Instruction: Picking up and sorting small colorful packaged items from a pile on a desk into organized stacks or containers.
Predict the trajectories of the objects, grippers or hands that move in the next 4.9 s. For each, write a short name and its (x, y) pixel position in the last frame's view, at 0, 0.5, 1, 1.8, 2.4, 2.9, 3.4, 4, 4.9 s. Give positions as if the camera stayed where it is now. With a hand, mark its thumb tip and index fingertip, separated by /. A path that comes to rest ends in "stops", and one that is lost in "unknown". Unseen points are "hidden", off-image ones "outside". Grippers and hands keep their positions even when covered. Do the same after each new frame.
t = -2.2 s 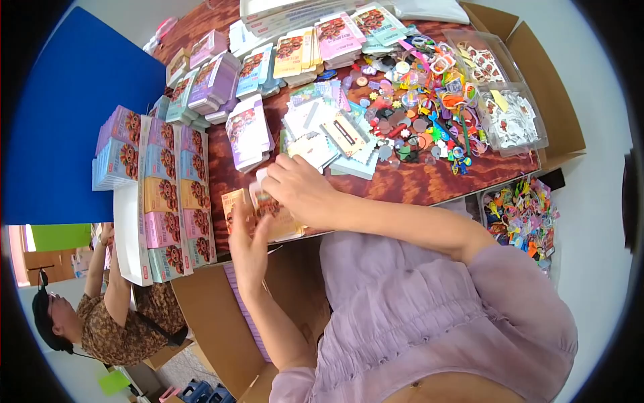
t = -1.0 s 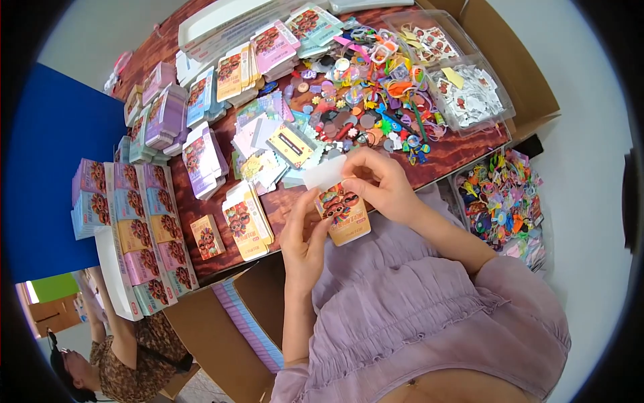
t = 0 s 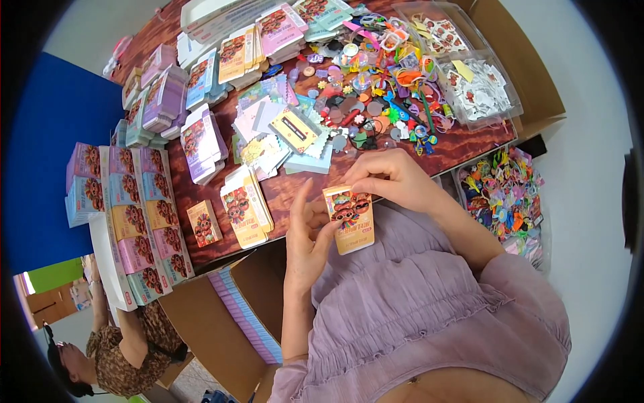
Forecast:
yellow cartoon-printed carton: (351, 217) (310, 189) (275, 207) (310, 192) (313, 189) (320, 188) (317, 189) (320, 190) (326, 188)
yellow and black card packet: (294, 130) (294, 130) (291, 128) (313, 170) (318, 179) (326, 177) (323, 178) (327, 178) (332, 177)
orange ring trinket: hidden hidden hidden hidden (409, 67) (391, 104) (388, 118) (382, 119) (342, 147)
left hand: (338, 222)/(309, 181) (330, 220)/(292, 179) (308, 210)/(262, 192) (330, 200)/(291, 169) (334, 202)/(295, 172) (338, 202)/(300, 173) (337, 204)/(300, 177) (338, 204)/(303, 175) (345, 199)/(309, 174)
right hand: (359, 192)/(352, 187) (339, 163)/(334, 161) (303, 143)/(298, 123) (327, 165)/(321, 153) (409, 70)/(411, 70) (393, 81)/(388, 85) (381, 123)/(389, 119) (373, 110)/(376, 113) (328, 156)/(330, 147)

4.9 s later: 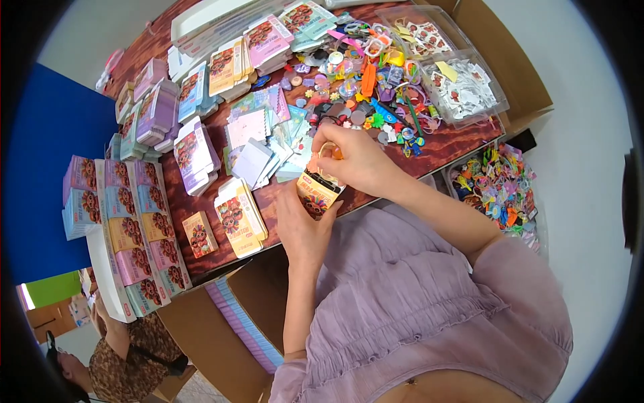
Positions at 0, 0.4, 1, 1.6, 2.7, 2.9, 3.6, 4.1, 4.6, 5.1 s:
yellow cartoon-printed carton: (317, 194) (310, 196) (317, 188) (317, 185) (344, 181) (330, 187) (335, 179) (360, 205) (360, 212) (355, 212)
yellow and black card packet: (322, 182) (321, 181) (319, 178) (318, 176) (350, 172) (347, 171) (334, 166) hidden hidden hidden
small white cartoon sticker: hidden hidden hidden (459, 96) (352, 154) (332, 159) hidden hidden hidden hidden
left hand: (337, 204)/(300, 181) (328, 203)/(290, 180) (338, 199)/(299, 174) (339, 198)/(301, 172) (357, 196)/(323, 166) (349, 195)/(312, 171) (338, 199)/(303, 175) (349, 214)/(332, 187) (346, 212)/(325, 183) (342, 215)/(329, 186)
right hand: (317, 163)/(319, 154) (321, 178)/(314, 164) (454, 98)/(459, 91) (458, 100)/(462, 95) (370, 155)/(367, 148) (348, 167)/(345, 158) (355, 173)/(348, 147) (375, 185)/(365, 172) (360, 181)/(361, 181) (368, 195)/(360, 189)

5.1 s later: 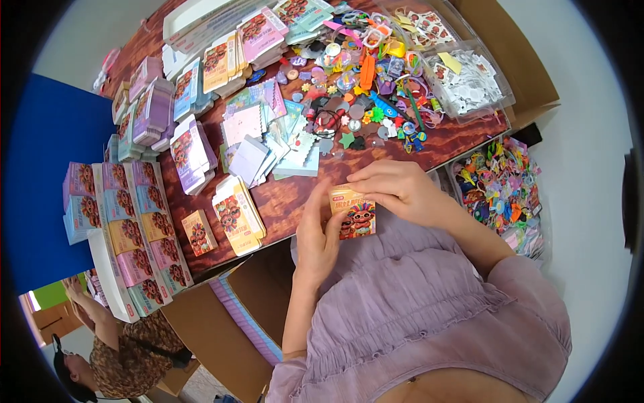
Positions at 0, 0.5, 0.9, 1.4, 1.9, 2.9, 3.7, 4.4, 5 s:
yellow cartoon-printed carton: (353, 213) (192, 243) stops
yellow cartoon-printed carton: (235, 217) (235, 217) (228, 220) (279, 222) (300, 238) (330, 225) (334, 215) (336, 208) (327, 206)
left hand: (341, 213)/(327, 184) (175, 246)/(166, 237) (218, 235)/(192, 219) (72, 245)/(69, 232) (51, 226)/(53, 220) (326, 231)/(327, 196) (327, 226)/(297, 199) (325, 216)/(295, 179) (322, 212)/(302, 182)
right hand: (366, 194)/(358, 188) (263, 218)/(253, 203) (235, 207)/(225, 200) (302, 207)/(293, 191) (319, 219)/(318, 201) (337, 202)/(323, 195) (341, 195)/(334, 179) (326, 172)/(329, 171) (319, 174)/(316, 174)

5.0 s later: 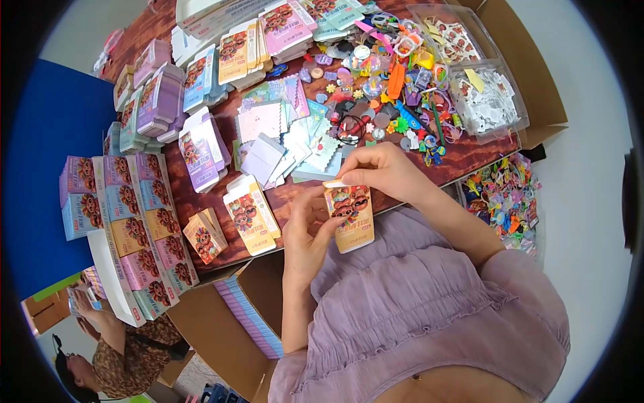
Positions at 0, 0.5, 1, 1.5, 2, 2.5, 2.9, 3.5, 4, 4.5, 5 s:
yellow cartoon-printed carton: (350, 214) (345, 208) (348, 212) (349, 214) (347, 216) (263, 209) (256, 202) (315, 189) (316, 182) (317, 185) (330, 180)
lavender card packet: (262, 159) (262, 159) (262, 159) (262, 159) (262, 159) (263, 159) (268, 144) (333, 171) (323, 170) (325, 175) (338, 170)
dark gray stick: hidden hidden hidden hidden hidden hidden hidden hidden hidden (409, 93) (392, 79)
left hand: (341, 218)/(323, 186) (336, 213)/(318, 178) (340, 217)/(318, 186) (340, 220)/(317, 184) (337, 218)/(329, 189) (297, 213)/(250, 188) (283, 210)/(247, 192) (327, 208)/(295, 174) (330, 201)/(298, 167) (332, 205)/(298, 172) (343, 201)/(309, 166)
right hand: (343, 181)/(339, 181) (350, 165)/(341, 165) (352, 186)/(345, 180) (353, 190)/(352, 187) (360, 196)/(349, 191) (277, 168)/(275, 154) (282, 130)/(281, 126) (329, 165)/(320, 150) (423, 118)/(427, 113) (410, 110)/(419, 104) (391, 88)/(395, 91)

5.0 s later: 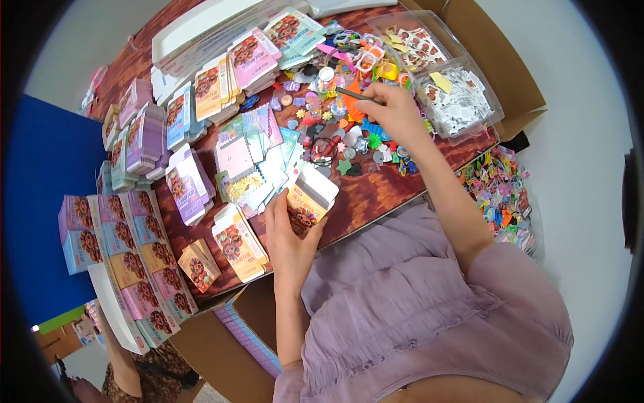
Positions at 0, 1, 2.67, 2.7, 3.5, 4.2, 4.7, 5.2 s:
yellow cartoon-printed carton: (308, 201) (307, 208) (299, 197) (299, 198) (297, 200) (297, 207) (331, 192) (324, 202)
dark gray stick: (355, 96) (311, 186) hidden hidden hidden hidden hidden hidden
small orange plastic toy: (354, 109) (309, 176) hidden hidden hidden hidden hidden hidden
small white cartoon sticker: hidden hidden hidden hidden (457, 110) (468, 103) (425, 123) (333, 184)
left hand: (323, 220)/(286, 190) (320, 220)/(285, 192) (320, 212)/(286, 182) (319, 212)/(286, 182) (318, 219)/(285, 187) (318, 222)/(283, 191) (340, 213)/(310, 180) (336, 214)/(301, 187)
right hand: (355, 105)/(360, 106) (327, 190)/(329, 180) (446, 85)/(449, 90) (448, 83)/(452, 89) (454, 114)/(456, 110) (457, 104)/(459, 103) (423, 128)/(420, 121) (342, 185)/(337, 175)

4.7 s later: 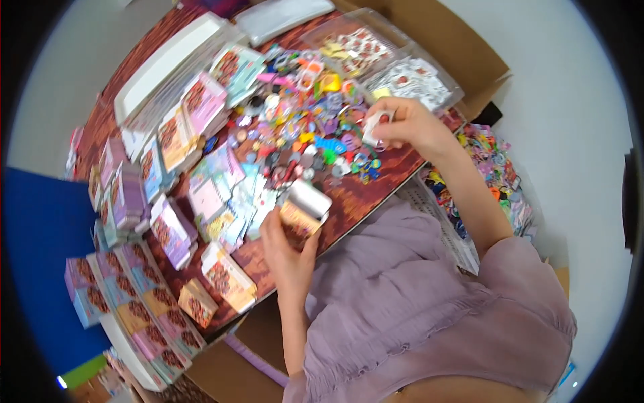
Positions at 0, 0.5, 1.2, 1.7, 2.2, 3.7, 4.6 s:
yellow cartoon-printed carton: (302, 215) (296, 226) (277, 228) (306, 236) (311, 237) (185, 310) (185, 310)
small white cartoon sticker: (376, 127) (296, 209) (275, 222) hidden hidden hidden hidden
left hand: (314, 233)/(278, 208) (311, 234)/(270, 215) (304, 230)/(260, 223) (298, 245)/(272, 220) (299, 246)/(275, 222) (125, 375)/(106, 355) (156, 345)/(116, 328)
right hand: (375, 133)/(371, 126) (305, 208)/(298, 199) (300, 221)/(296, 208) (308, 209)/(300, 204) (307, 217)/(307, 215) (244, 282)/(218, 267) (233, 267)/(224, 264)

